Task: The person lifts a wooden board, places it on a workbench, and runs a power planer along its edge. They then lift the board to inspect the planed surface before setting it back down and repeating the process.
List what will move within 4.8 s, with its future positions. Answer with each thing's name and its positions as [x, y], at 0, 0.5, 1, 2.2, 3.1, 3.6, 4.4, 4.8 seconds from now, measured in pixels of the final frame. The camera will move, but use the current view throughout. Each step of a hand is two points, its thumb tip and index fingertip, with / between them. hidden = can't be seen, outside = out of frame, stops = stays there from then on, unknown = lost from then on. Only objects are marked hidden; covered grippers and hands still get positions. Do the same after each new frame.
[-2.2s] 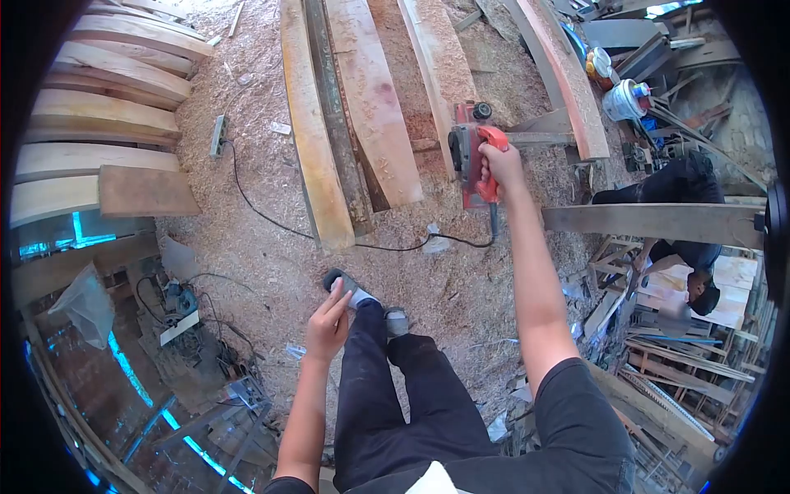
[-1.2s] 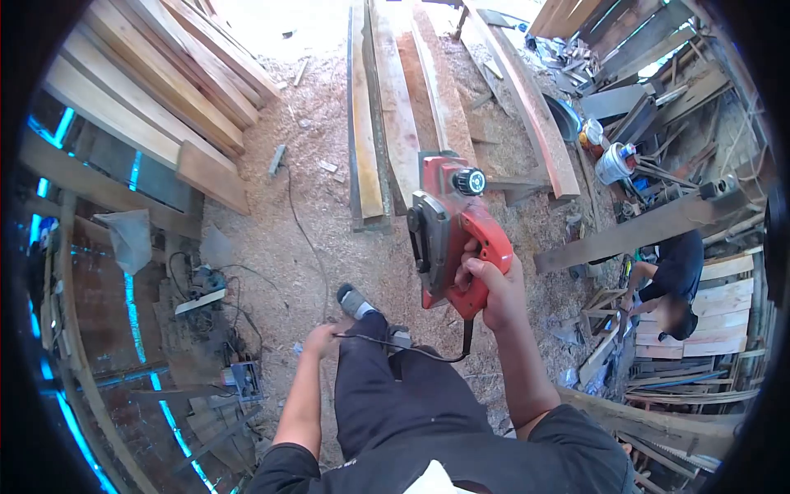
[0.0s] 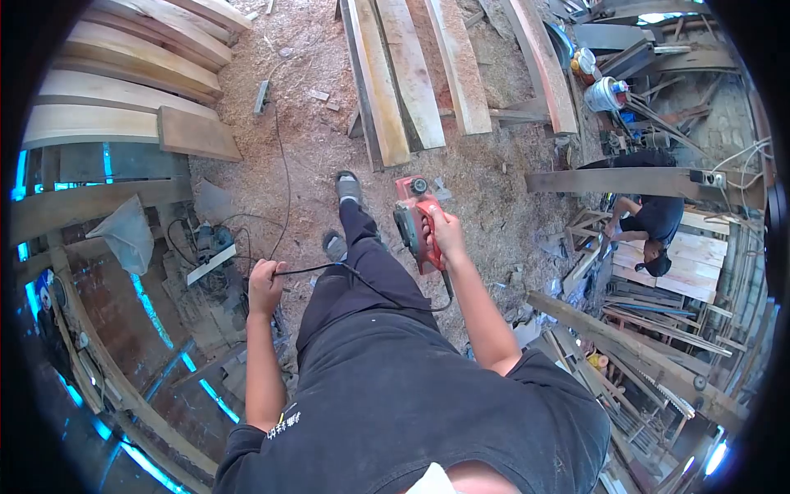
red electric planer: [420, 225] [418, 204] [411, 188] [391, 105] [371, 38] [363, 14] outside outside
black power cord: [346, 266] [346, 246] [343, 229] [325, 113] [296, 14] outside outside outside
left hand: [284, 265]/[278, 274] [282, 244]/[272, 256] [284, 231]/[273, 242] [261, 114]/[243, 124] [252, 18]/[234, 20] outside outside outside
right hand: [432, 206]/[424, 221] [430, 196]/[424, 209] [424, 185]/[418, 199] [400, 104]/[396, 121] [381, 37]/[377, 49] [375, 11]/[370, 23] outside outside

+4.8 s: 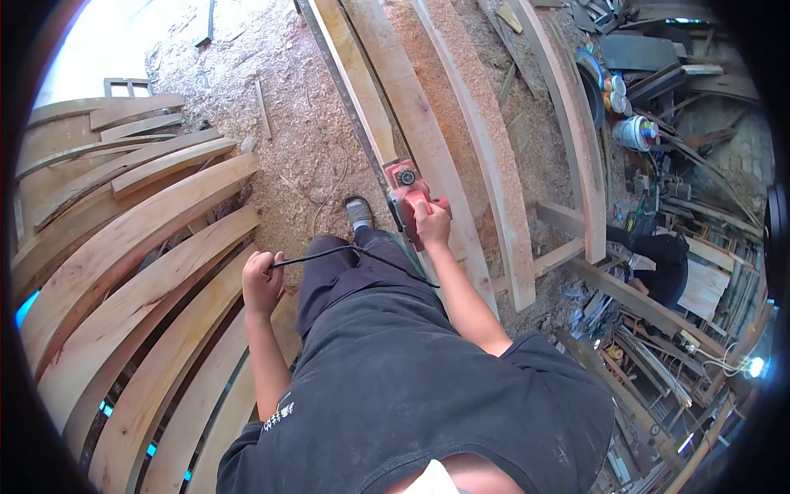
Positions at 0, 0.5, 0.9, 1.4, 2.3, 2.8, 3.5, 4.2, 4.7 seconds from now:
red electric planer: [409, 201] [392, 159] [373, 115] [352, 64] [324, 7] outside outside outside outside
black power cord: [349, 247] [322, 199] [294, 130] [270, 71] [245, 17] outside outside outside outside
left hand: [282, 254]/[268, 272] [252, 205]/[236, 224] [234, 129]/[216, 144] [218, 74]/[200, 86] [203, 26]/[188, 37] outside outside outside outside
right hand: [421, 200]/[419, 211] [405, 155]/[403, 171] [385, 110]/[385, 128] [365, 59]/[362, 76] outside/[332, 13] outside outside outside outside

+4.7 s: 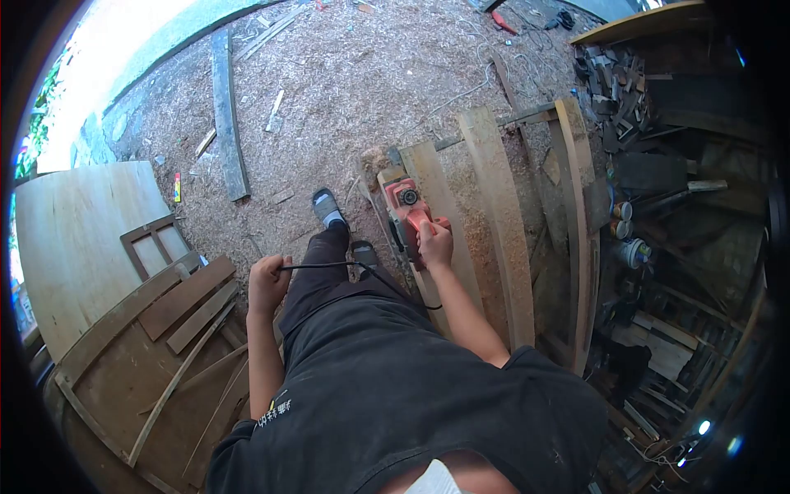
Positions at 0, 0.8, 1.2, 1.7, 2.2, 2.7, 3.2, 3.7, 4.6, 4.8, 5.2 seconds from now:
red electric planer: [410, 221] [379, 137] [384, 117] [435, 284] [474, 384] [488, 435] [500, 464] [507, 462] [496, 473] stops
black power cord: [352, 263] [309, 202] [300, 220] [364, 355] [408, 439] [434, 470] [462, 490] [476, 487] outside stops
left hand: [289, 257]/[276, 274] [249, 245]/[242, 257] [235, 263]/[228, 278] [282, 357]/[276, 371] [354, 450]/[346, 458] [405, 484]/[386, 478] outside outside outside outside outside
right hand: [423, 221]/[418, 233] [398, 124]/[391, 142] [413, 103]/[401, 118] [441, 277]/[442, 277] [477, 377]/[475, 373] [495, 435]/[494, 430] [505, 462]/[505, 462] [510, 459]/[509, 457] [499, 473]/[498, 472] stops

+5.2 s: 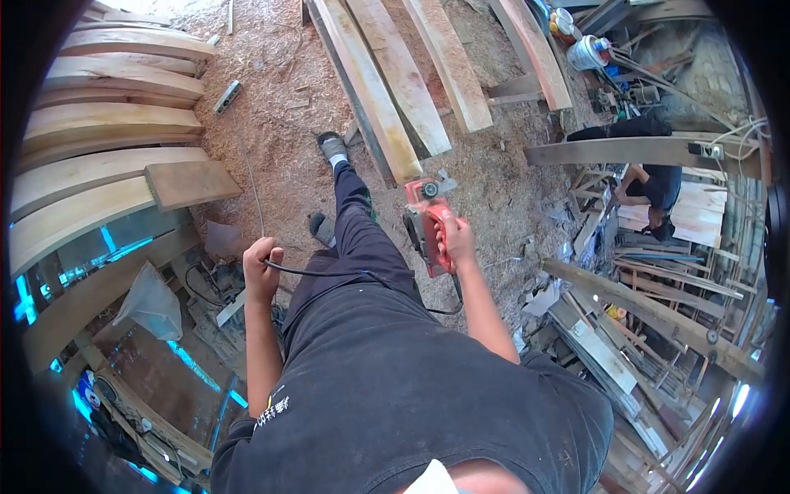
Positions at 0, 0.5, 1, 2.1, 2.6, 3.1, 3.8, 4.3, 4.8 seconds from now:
red electric planer: [431, 226] [436, 239] [431, 217] [409, 163] [394, 120] [379, 76] [355, 34] [339, 11] outside
black power cord: [353, 274] [373, 292] [372, 272] [352, 224] [333, 171] [328, 85] [294, 23] outside outside
left hand: [281, 244]/[264, 258] [314, 257]/[289, 268] [312, 236]/[287, 251] [290, 183]/[269, 202] [269, 134]/[248, 160] [264, 57]/[244, 89] [240, 3]/[221, 32] outside/[205, 8] outside
right hand: [445, 210]/[437, 228] [451, 230]/[444, 245] [446, 212]/[439, 228] [423, 162]/[417, 179] [406, 115]/[403, 132] [388, 72]/[387, 90] [363, 30]/[363, 47] [349, 5]/[346, 19] outside

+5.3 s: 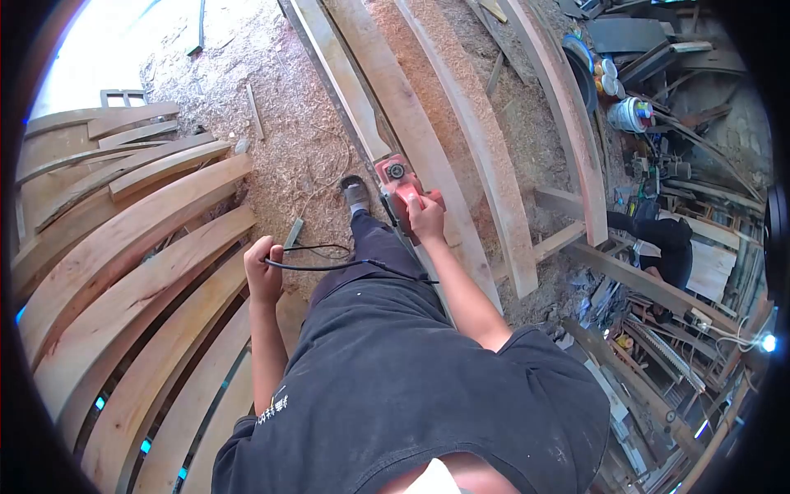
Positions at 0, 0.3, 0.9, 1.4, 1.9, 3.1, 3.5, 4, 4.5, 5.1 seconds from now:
red electric planer: [400, 194] [390, 171] [369, 131] [344, 83] [324, 52] outside outside outside outside outside
black power cord: [347, 264] [337, 234] [299, 174] [262, 99] [232, 61] outside outside outside outside outside
left hand: [280, 242]/[267, 259] [269, 211]/[256, 232] [235, 155]/[226, 182] [209, 81]/[199, 110] [188, 49]/[179, 76] outside/[184, 3] outside outside outside outside
right hand: [412, 194]/[411, 207] [400, 169]/[401, 182] [380, 125]/[380, 142] [357, 75]/[356, 95] [338, 42]/[336, 61] outside outside outside outside outside

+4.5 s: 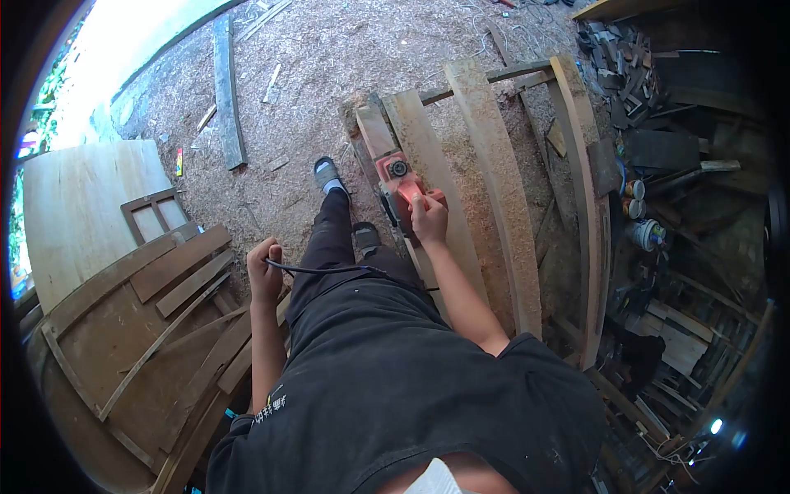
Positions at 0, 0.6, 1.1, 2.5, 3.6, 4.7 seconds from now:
red electric planer: [400, 194] [380, 141] [358, 89] [451, 281] [497, 427] [512, 460]
black power cord: [346, 269] [326, 242] [297, 198] [351, 350] [434, 466] [471, 487]
left hand: [277, 242]/[269, 260] [252, 200]/[249, 224] [227, 168]/[225, 195] [271, 366]/[265, 373] [404, 470]/[393, 473] outside
right hand: [417, 193]/[413, 208] [394, 135]/[390, 151] [372, 76]/[367, 95] [478, 270]/[461, 273] [512, 420]/[503, 422] [523, 459]/[516, 458]

